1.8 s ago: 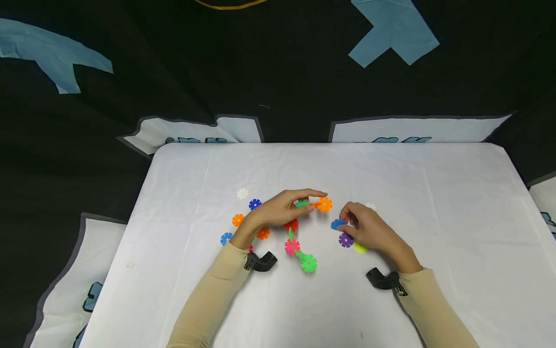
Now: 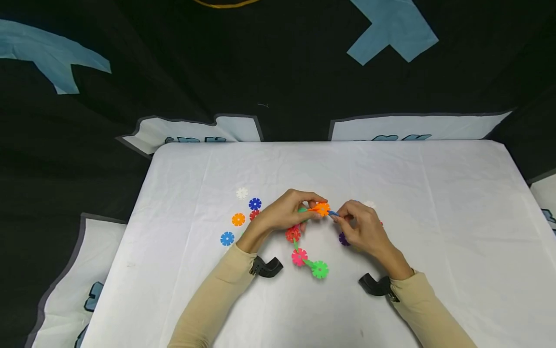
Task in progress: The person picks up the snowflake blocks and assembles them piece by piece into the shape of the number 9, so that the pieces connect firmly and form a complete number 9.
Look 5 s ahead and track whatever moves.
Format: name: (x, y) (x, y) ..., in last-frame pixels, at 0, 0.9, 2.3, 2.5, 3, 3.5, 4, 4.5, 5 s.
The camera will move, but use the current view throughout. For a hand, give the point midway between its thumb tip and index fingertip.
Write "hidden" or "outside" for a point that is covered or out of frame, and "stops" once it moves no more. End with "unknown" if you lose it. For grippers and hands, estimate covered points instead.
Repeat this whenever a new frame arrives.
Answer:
blue snowflake block: (334, 214) (328, 211) (326, 205) (327, 205) (328, 206) (329, 209) (321, 206) (314, 208) (313, 206)
light blue snowflake block: hidden (355, 206) (339, 210) (340, 208) (339, 209) (336, 212) (329, 207) (323, 207) (322, 206)
right hand: (328, 220) (349, 203) (334, 206) (335, 204) (333, 205) (329, 207) (353, 196) (369, 199) (364, 209)

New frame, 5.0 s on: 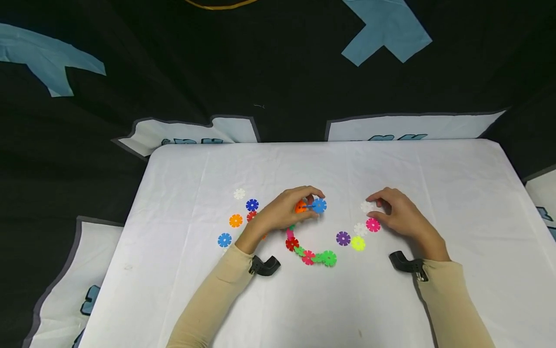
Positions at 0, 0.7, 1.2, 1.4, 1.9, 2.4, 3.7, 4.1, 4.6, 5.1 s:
multicolored snowflake block chain: (292, 244) (292, 244) (293, 248) (299, 252) (302, 254) (306, 258) (304, 259) (307, 260) (299, 254) (291, 250)
white snowflake block: (367, 206) (354, 202) (338, 212) (337, 211) (334, 213) (334, 213) (334, 214) (334, 216) (326, 212) (322, 213)
right hand: (361, 208) (348, 202) (332, 214) (330, 215) (329, 216) (326, 218) (327, 219) (327, 220) (335, 216) (335, 236)

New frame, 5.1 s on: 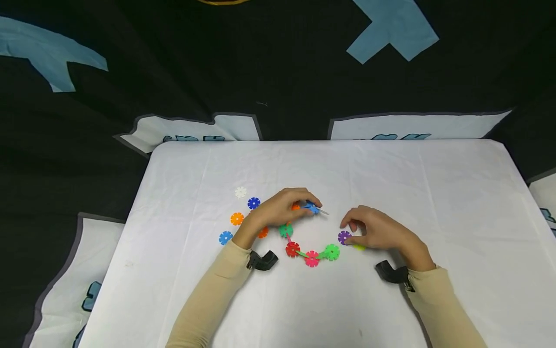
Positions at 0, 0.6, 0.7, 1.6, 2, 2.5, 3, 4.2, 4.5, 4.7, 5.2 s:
multicolored snowflake block chain: (293, 249) (294, 251) (294, 250) (296, 251) (300, 255) (305, 258) (307, 258) (306, 259) (305, 260) (306, 261) (309, 264)
white snowflake block: (324, 213) (324, 212) (325, 210) (326, 209) (324, 211) (323, 212) (316, 207) stops
purple snowflake block: (345, 237) (350, 222) (348, 221) (337, 213) (336, 215) (335, 216) (326, 208) stops
white snowflake block: hidden hidden hidden hidden hidden hidden (362, 229) (347, 214) (339, 215) (337, 214) (336, 213)
right hand: (337, 235) (339, 223) (338, 219) (331, 210) (329, 212) (329, 213) (353, 203) (344, 216) (335, 218) stops

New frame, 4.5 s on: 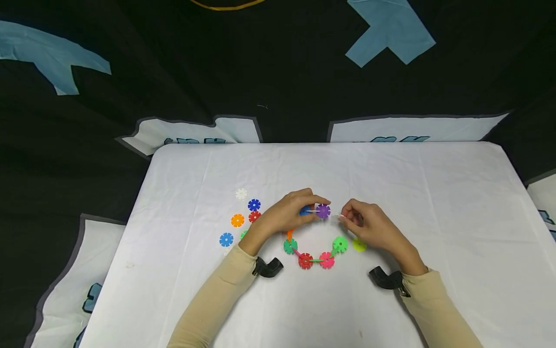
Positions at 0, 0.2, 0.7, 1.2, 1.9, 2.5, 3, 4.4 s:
multicolored snowflake block chain: (305, 261) (306, 262) (309, 265) (311, 267) (311, 263) (309, 261) (310, 261) (316, 258)
purple snowflake block: (323, 211) (323, 211) (323, 211) (324, 212) (316, 206) stops
white snowflake block: (339, 217) (337, 216) (335, 214) (335, 215) (327, 210) (324, 209) (327, 211) (325, 203)
neon yellow snowflake block: (360, 246) (360, 246) (360, 246) (360, 246) (360, 246) (360, 246) (360, 246) (366, 217)
hot pink snowflake block: hidden hidden hidden hidden (374, 224) (374, 226) hidden (374, 210)
right hand: (335, 219) (333, 219) (331, 218) (330, 221) (359, 224) (357, 227) (353, 226) (359, 218)

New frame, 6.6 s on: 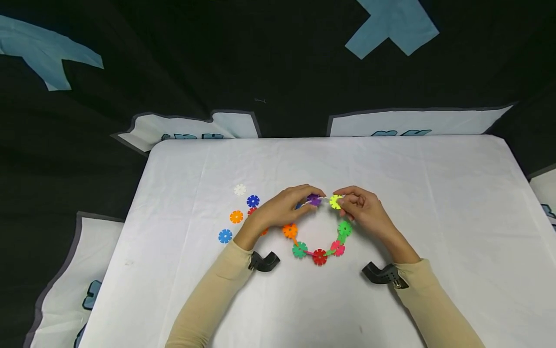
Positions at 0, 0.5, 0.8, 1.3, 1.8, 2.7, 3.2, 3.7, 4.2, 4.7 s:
purple snowflake block: (314, 200) (310, 200) (309, 200) (309, 200) (304, 202) (304, 204) (305, 206) (305, 203) stops
white snowflake block: (325, 199) (321, 201) (320, 204) (316, 201) (313, 201) (312, 201) (313, 203) (313, 201) stops
neon yellow snowflake block: (335, 202) (333, 204) (331, 207) (327, 202) (323, 200) (322, 202) (323, 204) (322, 202) stops
hot pink snowflake block: hidden (375, 204) (375, 204) (375, 204) (375, 204) (366, 197) (341, 202) (336, 205) stops
right hand: (329, 198) (326, 201) (324, 203) (352, 192) (371, 206) (357, 203) (333, 205) (329, 208) stops

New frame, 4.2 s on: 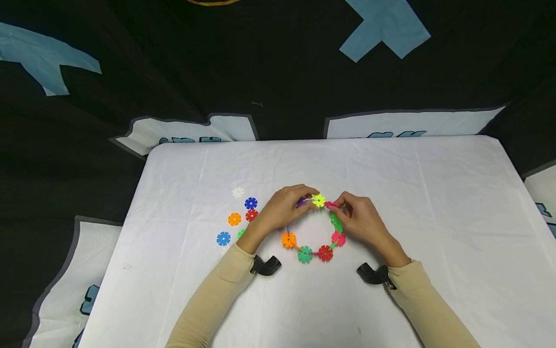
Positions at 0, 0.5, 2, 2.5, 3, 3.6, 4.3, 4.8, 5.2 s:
multicolored snowflake block chain: (325, 253) (324, 253) (325, 250) (327, 251) (333, 251) (336, 249) (343, 242) stops
blue snowflake block: (288, 229) (287, 229) (289, 229) (290, 232) (294, 234) (294, 241) (301, 245) stops
hot pink snowflake block: (332, 205) (331, 204) (331, 202) (332, 207) (334, 201) (322, 198) (322, 201) stops

